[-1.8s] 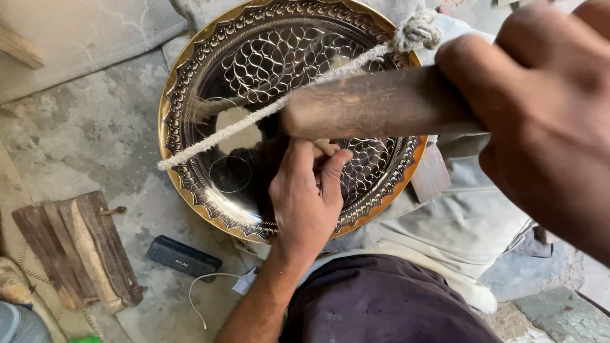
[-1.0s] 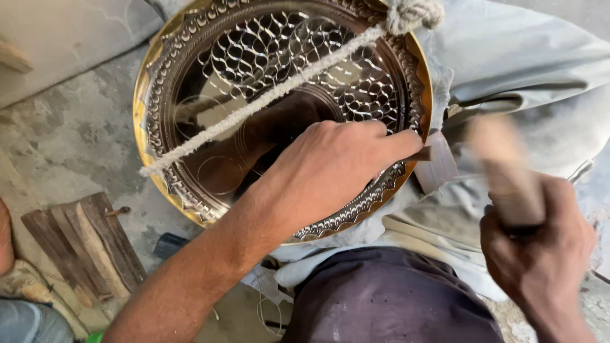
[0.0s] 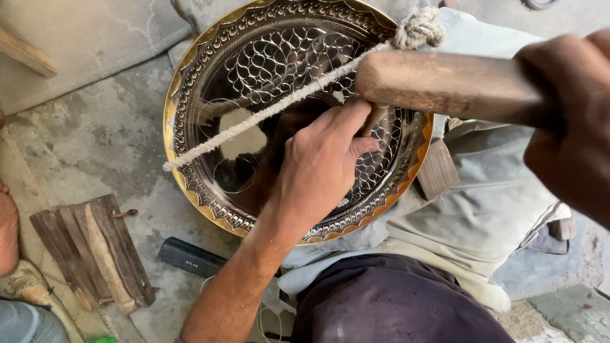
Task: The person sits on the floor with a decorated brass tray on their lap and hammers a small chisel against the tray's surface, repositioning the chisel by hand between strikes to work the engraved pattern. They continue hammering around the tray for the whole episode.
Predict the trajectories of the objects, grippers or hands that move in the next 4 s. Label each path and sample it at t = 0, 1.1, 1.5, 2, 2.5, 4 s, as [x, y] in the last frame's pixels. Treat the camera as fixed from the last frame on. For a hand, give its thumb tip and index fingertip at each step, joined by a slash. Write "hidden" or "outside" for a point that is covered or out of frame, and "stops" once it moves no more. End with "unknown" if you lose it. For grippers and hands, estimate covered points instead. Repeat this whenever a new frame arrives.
wooden mallet stick: [467, 88] [390, 117] [362, 126] [350, 150] [500, 110] [399, 123]
small chisel: [373, 119] [337, 153] [331, 158] [320, 145] [308, 131] [320, 159]
left hand: [376, 139]/[373, 102] [359, 153]/[341, 152] [356, 159]/[340, 160] [353, 167]/[336, 168] [337, 142]/[314, 125] [342, 156]/[325, 152]
right hand: [551, 98]/[535, 56] [476, 108]/[447, 68] [448, 116]/[414, 70] [424, 140]/[393, 90] [455, 130]/[448, 87] [490, 136]/[448, 81]

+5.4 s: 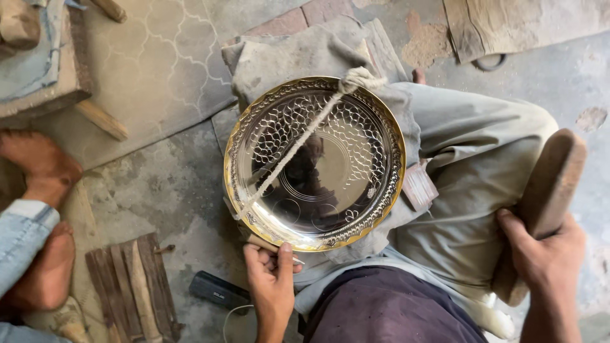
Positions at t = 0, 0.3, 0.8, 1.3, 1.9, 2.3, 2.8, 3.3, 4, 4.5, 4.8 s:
wooden mallet stick: [541, 212] [549, 178] [557, 166] [517, 181] [426, 138] [345, 148] [424, 134] [471, 195] [428, 167] [351, 155] [369, 168]
small chisel: [270, 248] [279, 241] [345, 162] [392, 165] [361, 161] [322, 185] [357, 163] [393, 177] [361, 169] [319, 188] [337, 182]
left hand: [285, 244]/[275, 242] [296, 237]/[284, 241] [354, 171]/[343, 149] [368, 173]/[392, 157] [358, 174]/[358, 155] [339, 180]/[327, 180] [359, 174]/[355, 154] [372, 177]/[386, 173] [361, 178]/[361, 159] [338, 183]/[327, 181] [343, 180]/[333, 177]
right hand: [508, 214]/[521, 214] [517, 174]/[543, 174] [524, 198]/[542, 177] [480, 213]/[511, 181] [455, 166]/[448, 127] [420, 148]/[375, 116] [472, 151]/[448, 112] [454, 225]/[468, 186] [452, 182]/[451, 145] [416, 149]/[371, 120] [430, 153]/[395, 120]

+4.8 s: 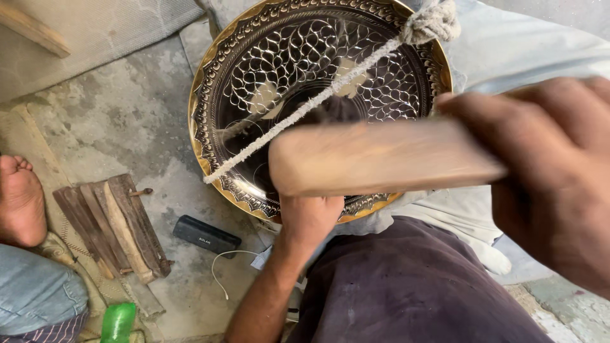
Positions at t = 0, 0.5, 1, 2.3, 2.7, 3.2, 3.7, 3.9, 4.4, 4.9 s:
wooden mallet stick: [396, 157] [525, 126] [483, 197] [501, 75] [475, 152] [515, 190] [410, 139] [384, 145] [460, 99] [456, 133]
small chisel: [343, 161] [389, 150] [411, 174] [344, 151] [395, 156] [410, 173] [340, 162] [343, 157] [350, 143] [367, 151]
left hand: [352, 160]/[338, 154] [381, 169]/[392, 139] [383, 170]/[404, 168] [362, 161]/[348, 146] [379, 173]/[391, 151] [379, 173]/[400, 166] [354, 168]/[340, 158] [346, 171]/[331, 167] [365, 157]/[354, 135] [372, 167]/[366, 142]
right hand: [499, 147]/[460, 88] [515, 185]/[532, 131] [470, 221]/[498, 192] [504, 135]/[507, 73] [509, 199]/[518, 157] [471, 215]/[503, 192] [488, 156]/[462, 107] [476, 139]/[432, 101] [523, 133]/[501, 82] [508, 150]/[508, 99]

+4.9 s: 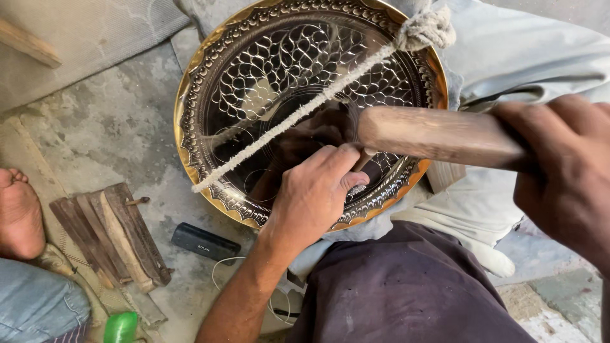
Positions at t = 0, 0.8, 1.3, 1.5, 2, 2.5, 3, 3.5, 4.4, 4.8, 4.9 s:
wooden mallet stick: [457, 138] [529, 197] [548, 136] [471, 135] [358, 163] [495, 85] [480, 163] [529, 125] [439, 111] [549, 198] [491, 219]
small chisel: [362, 159] [411, 193] [365, 159] [366, 161] [347, 168] [328, 174] [387, 169] [375, 170] [343, 175] [415, 195] [416, 200]
left hand: [368, 176]/[361, 150] [380, 191]/[393, 184] [369, 180]/[365, 150] [365, 181]/[360, 158] [338, 190]/[323, 185] [349, 181]/[332, 174] [370, 182]/[381, 166] [366, 188]/[367, 170] [361, 189]/[346, 176] [383, 196]/[401, 189] [383, 203]/[400, 194]
right hand: [515, 155]/[513, 101] [484, 222]/[512, 204] [508, 179]/[538, 146] [507, 158]/[510, 115] [460, 154]/[392, 110] [508, 132]/[449, 94] [514, 190]/[516, 156] [490, 183]/[482, 159] [497, 140]/[465, 117] [501, 227]/[522, 204] [482, 230]/[511, 212]

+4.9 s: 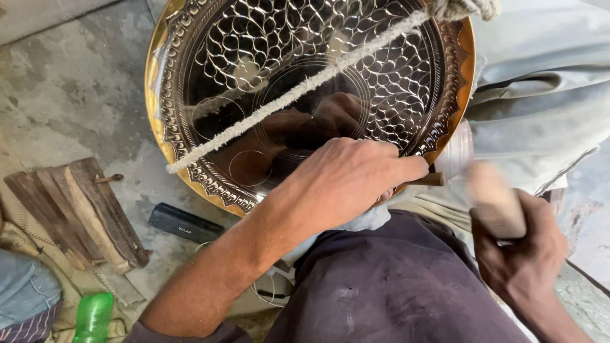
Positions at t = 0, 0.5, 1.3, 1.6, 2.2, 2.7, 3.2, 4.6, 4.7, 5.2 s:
wooden mallet stick: [496, 202] [495, 114] [481, 61] [435, 82] [313, 60] [504, 161] [552, 300] [549, 140] [541, 112] [486, 145]
small chisel: [427, 179] [367, 147] [329, 144] [339, 140] [319, 149] [327, 161] [227, 261] [208, 195] [205, 198] [165, 175]
engraved brass tray: [310, 84] [310, 84] [310, 84] [310, 84] [310, 84] [310, 84] [310, 84] [310, 84] [310, 84] [341, 60]
left hand: [390, 182]/[409, 172] [365, 171]/[361, 144] [352, 158]/[329, 156] [358, 157]/[337, 147] [347, 157]/[323, 158] [340, 178]/[326, 171] [254, 271]/[243, 261] [230, 200]/[219, 183] [228, 202]/[215, 185] [188, 176]/[168, 158]
right hand: [485, 213]/[518, 195] [503, 162]/[514, 118] [512, 132]/[541, 42] [527, 123]/[503, 65] [458, 135]/[451, 34] [540, 176]/[529, 132] [540, 239]/[569, 227] [556, 128]/[598, 93] [456, 124]/[486, 83] [416, 164]/[451, 129]

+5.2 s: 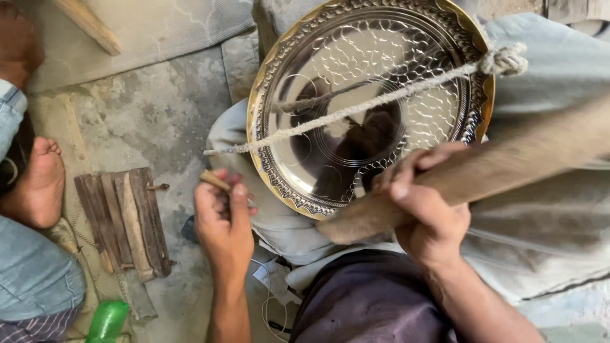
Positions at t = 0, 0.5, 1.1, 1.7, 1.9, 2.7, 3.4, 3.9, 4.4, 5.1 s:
wooden mallet stick: [481, 170] [470, 139] [566, 107] [589, 46] outside [423, 95] [380, 111] [424, 103] [471, 80] [517, 99]
small chisel: [220, 184] [211, 158] [261, 209] [214, 181] [305, 174] hidden hidden hidden [388, 145] [406, 141]
left hand: [238, 186]/[224, 171] [226, 168]/[217, 161] [276, 214]/[271, 209] [245, 179]/[226, 168] [331, 173]/[312, 170] [374, 164]/[356, 157] [388, 159]/[374, 154] [398, 154]/[386, 150] [407, 148]/[394, 144] [415, 153]/[407, 139]
right hand: [426, 181]/[454, 158] [380, 179]/[410, 151] [518, 145]/[525, 118] [533, 114]/[538, 75] [562, 133]/[587, 113] [496, 61]/outside [508, 74]/[454, 4] [537, 73]/[483, 16] [569, 79]/[524, 21] [589, 121]/[581, 60]

